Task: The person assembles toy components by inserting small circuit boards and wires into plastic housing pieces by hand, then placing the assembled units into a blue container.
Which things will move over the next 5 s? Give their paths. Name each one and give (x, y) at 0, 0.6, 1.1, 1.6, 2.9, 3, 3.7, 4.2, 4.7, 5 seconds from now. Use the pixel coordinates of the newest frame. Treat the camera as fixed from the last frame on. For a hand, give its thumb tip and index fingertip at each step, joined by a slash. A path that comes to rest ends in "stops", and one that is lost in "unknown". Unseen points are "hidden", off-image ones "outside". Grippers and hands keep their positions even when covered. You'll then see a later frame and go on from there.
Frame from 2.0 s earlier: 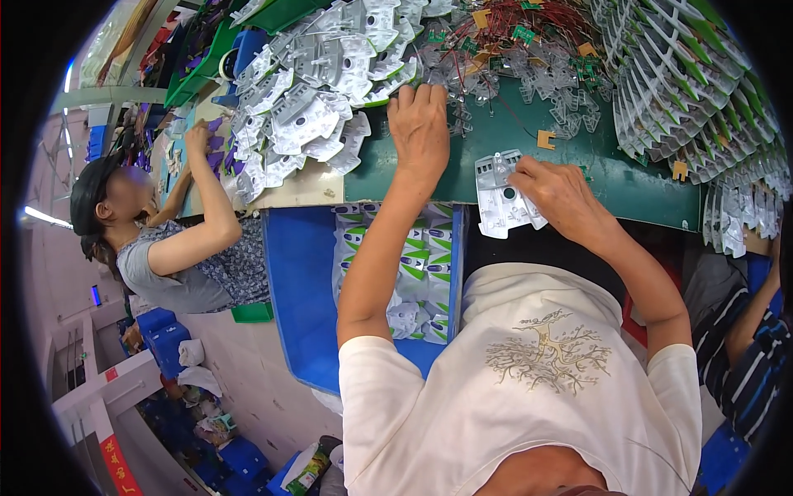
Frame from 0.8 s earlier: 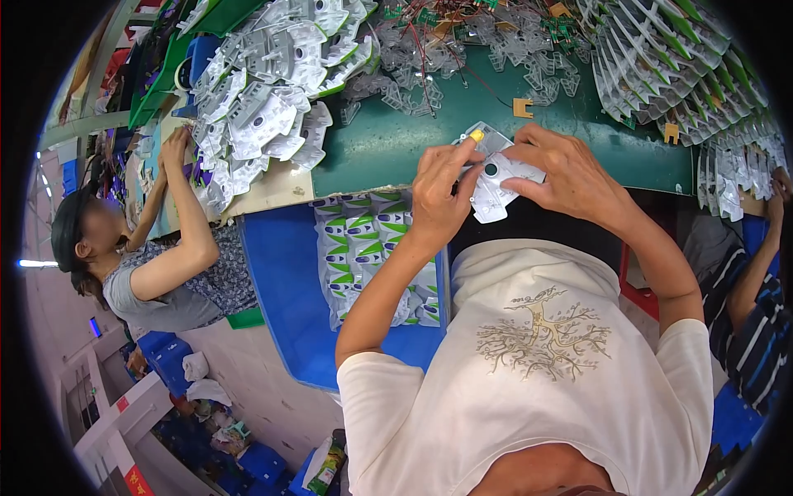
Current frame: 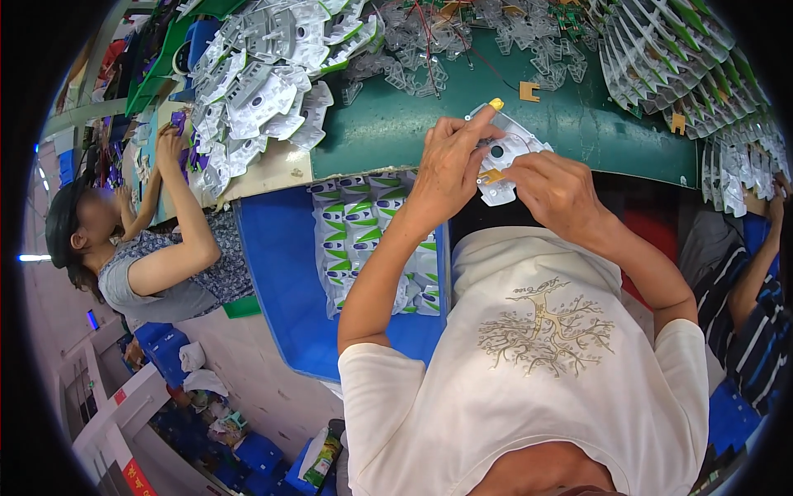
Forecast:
white plastic housing: (503, 154) (590, 169) (731, 181) (749, 181) hidden hidden hidden hidden hidden hidden
white plastic housing: hidden hidden hidden hidden hidden hidden (196, 193) (216, 174) (299, 197) (486, 147)
small circuit board with wires: (492, 177) (547, 191) (723, 193) hidden hidden hidden hidden hidden hidden hidden
small circuit board with wires: (529, 91) (529, 91) (529, 91) (529, 91) (567, 173) hidden hidden hidden hidden hidden
clear plastic insert: (488, 118) (540, 138) (727, 157) hidden hidden hidden hidden hidden hidden hidden
left hand: (483, 152)/(495, 104) (451, 135)/(461, 113) (487, 135)/(491, 111) (496, 138)/(498, 124) (523, 108)/(522, 96) (523, 111)/(522, 97) (509, 151)/(508, 130) (245, 180)/(225, 174) (325, 224)/(313, 219) (466, 195)/(482, 180)
right hand: (524, 185)/(511, 175) (597, 182)/(602, 170) (743, 211)/(743, 207) (613, 151)/(614, 140) (549, 119)/(548, 106) (548, 120)/(547, 106) (517, 153)/(513, 149) (526, 128)/(526, 130) (560, 138)/(562, 138) (528, 149)/(527, 142)

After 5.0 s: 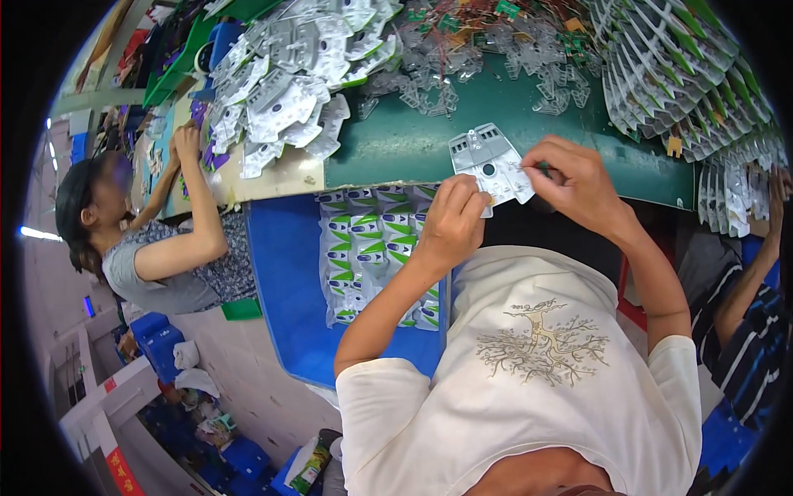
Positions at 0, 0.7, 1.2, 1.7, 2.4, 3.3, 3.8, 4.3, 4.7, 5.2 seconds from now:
white plastic housing: (491, 167) (489, 174) (500, 178) (504, 178) (508, 177) (506, 178) (506, 179) (508, 182) (698, 208) (735, 207)
small circuit board with wires: hidden hidden hidden hidden hidden (529, 235) (514, 219) (499, 203) (680, 232) hidden
clear plastic insert: hidden (408, 92) (490, 143) (489, 142) (498, 141) (499, 143) (499, 144) (509, 149) (699, 176) hidden
left hand: (471, 212)/(486, 199) (419, 97)/(401, 89) (468, 180)/(483, 161) (486, 173)/(490, 157) (487, 174)/(505, 127) unknown
right hand: (531, 171)/(531, 164) (519, 175)/(500, 160) (518, 171)/(508, 164) (511, 158)/(510, 152) (537, 172)/(527, 165) (542, 213)/(540, 205) (526, 203)/(518, 188) (546, 183)/(548, 169) (721, 243)/(726, 239) (756, 240)/(758, 235)

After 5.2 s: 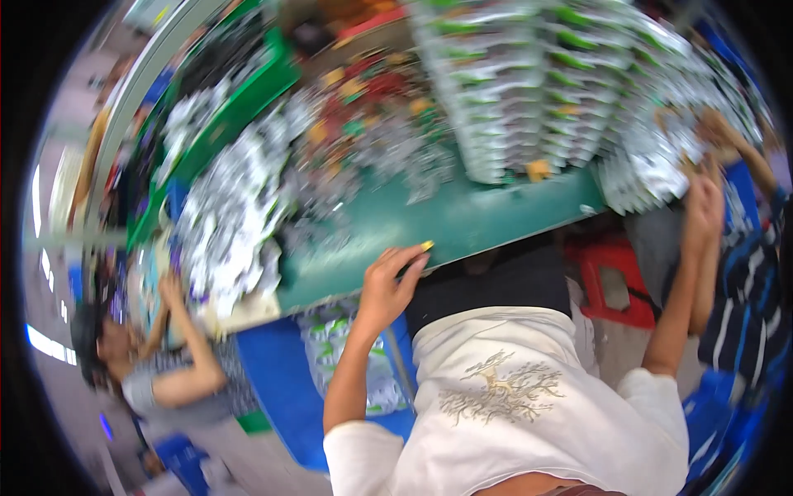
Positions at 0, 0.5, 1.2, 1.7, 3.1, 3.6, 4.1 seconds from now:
white plastic housing: hidden (230, 296) (230, 296) (230, 296) (230, 296) (228, 293) (392, 274)
small circuit board with wires: hidden hidden (346, 183) (414, 207) hidden hidden hidden
left hand: (422, 261)/(423, 248) (417, 255)/(416, 244) (414, 252)/(413, 242) (383, 222)/(380, 208) (376, 256)/(377, 236) (242, 269)/(243, 258) (403, 301)/(401, 288)
right hand: (694, 182)/(694, 176) (381, 187)/(382, 178) (388, 182)/(374, 172) (415, 182)/(405, 175) (397, 248)/(394, 245) (407, 250)/(410, 248) (444, 234)/(445, 231)

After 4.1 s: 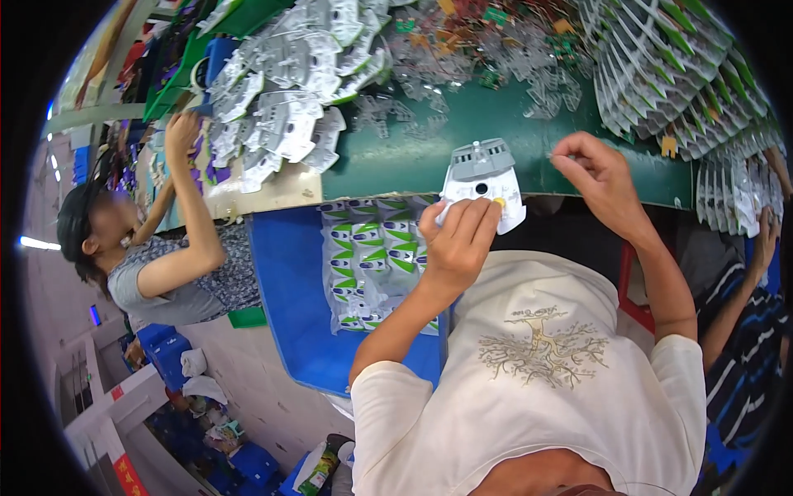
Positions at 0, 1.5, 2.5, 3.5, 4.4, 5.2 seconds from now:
white plastic housing: (483, 186) (509, 184) (521, 185) (519, 187) (742, 208) (756, 198)
small circuit board with wires: hidden (596, 173) (597, 163) (517, 204) hidden hidden
clear plastic insert: hidden (432, 149) (508, 152) (512, 154) (741, 178) hidden
left hand: (482, 221)/(488, 205) (445, 165)/(439, 154) (501, 184)/(507, 163) (501, 182)/(512, 138) (501, 167)/(508, 155) (509, 174)/(510, 163)
right hand: (556, 164)/(558, 161) (539, 185)/(521, 168) (534, 195)/(541, 174) (553, 207)/(546, 189) (759, 238)/(761, 233) (543, 90)/(542, 75)

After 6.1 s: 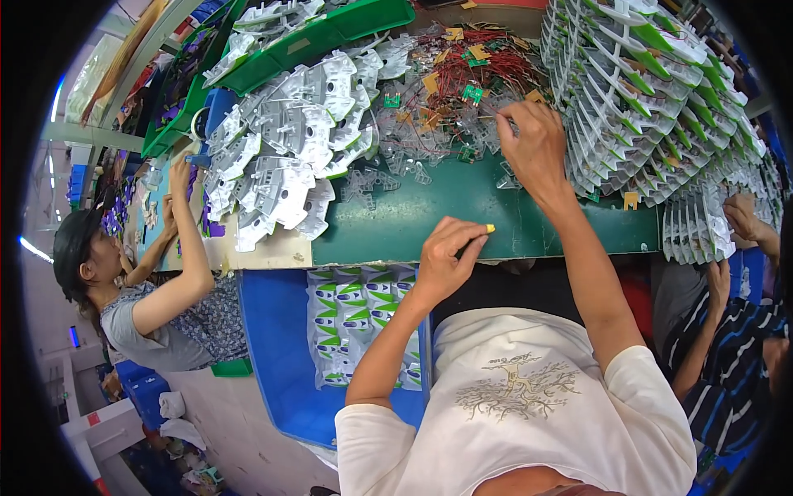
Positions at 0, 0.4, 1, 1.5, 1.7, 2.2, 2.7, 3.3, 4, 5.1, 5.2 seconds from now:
white plastic housing: hidden hidden hidden hidden hidden hidden (267, 20) (425, 191) (472, 247) (485, 251) (485, 252)
small circuit board with wires: hidden (543, 203) hidden hidden hidden (560, 228) hidden hidden (540, 208) (549, 213) (548, 214)
small circuit board with wires: hidden (475, 212) (480, 229) (495, 244) (488, 252) hidden hidden hidden (461, 161) stops
left hand: (481, 238)/(484, 228) (473, 181)/(469, 157) (477, 180)/(469, 169) (483, 203)/(486, 181) (493, 231)/(487, 188) (455, 158)/(461, 143) (258, 21)/(256, 2) (438, 229)/(450, 203) (446, 227)/(441, 216) (455, 253)/(464, 235) (458, 253)/(469, 239)
right hand: (503, 117)/(506, 115) (523, 185)/(526, 180) (494, 184)/(491, 178) (496, 206)/(494, 201) (518, 155)/(513, 151) (547, 192)/(549, 190) (517, 232)/(519, 230) (541, 229)/(542, 224) (491, 244)/(480, 234) (502, 245)/(492, 238) (501, 245)/(491, 238)

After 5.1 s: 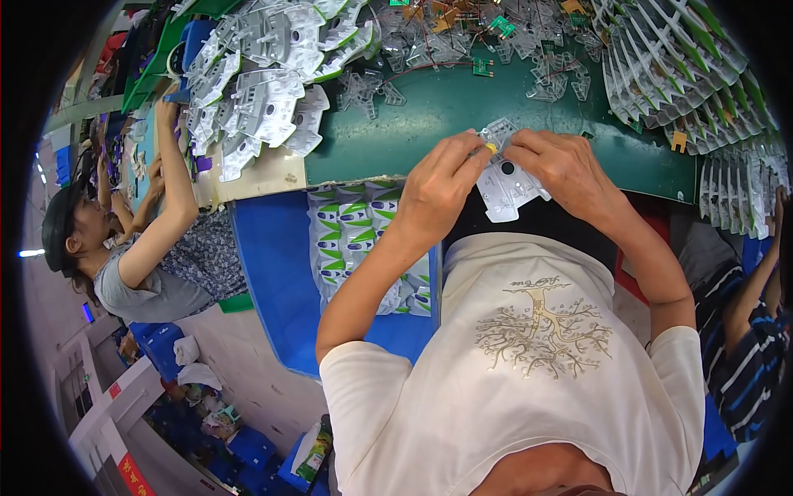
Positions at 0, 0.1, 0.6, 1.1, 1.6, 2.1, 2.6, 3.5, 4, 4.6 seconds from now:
white plastic housing: (508, 171) (508, 172) (509, 171) (508, 173) (510, 174) (512, 169) (576, 190) (753, 202) hidden hidden
small circuit board with wires: (586, 136) (586, 137) (595, 148) (604, 159) (522, 183) (500, 191) (574, 212) hidden hidden hidden
clear plastic insert: (497, 133) (497, 134) (497, 133) (498, 133) (501, 134) (502, 131) (583, 155) hidden hidden hidden
left hand: (474, 170)/(486, 150) (478, 171)/(491, 155) (491, 171)/(494, 149) (491, 170)/(506, 131) (492, 169)/(519, 125) (494, 165)/(509, 115) (492, 158)/(496, 128) (673, 358)/(695, 352) unknown
right hand: (529, 166)/(518, 156) (528, 165)/(517, 156) (528, 158)/(536, 148) (534, 167)/(538, 163) (550, 187)/(537, 174) (545, 197)/(543, 176) (628, 221)/(634, 216) (768, 235)/(775, 224) (629, 192)/(633, 176) (433, 93)/(433, 88)

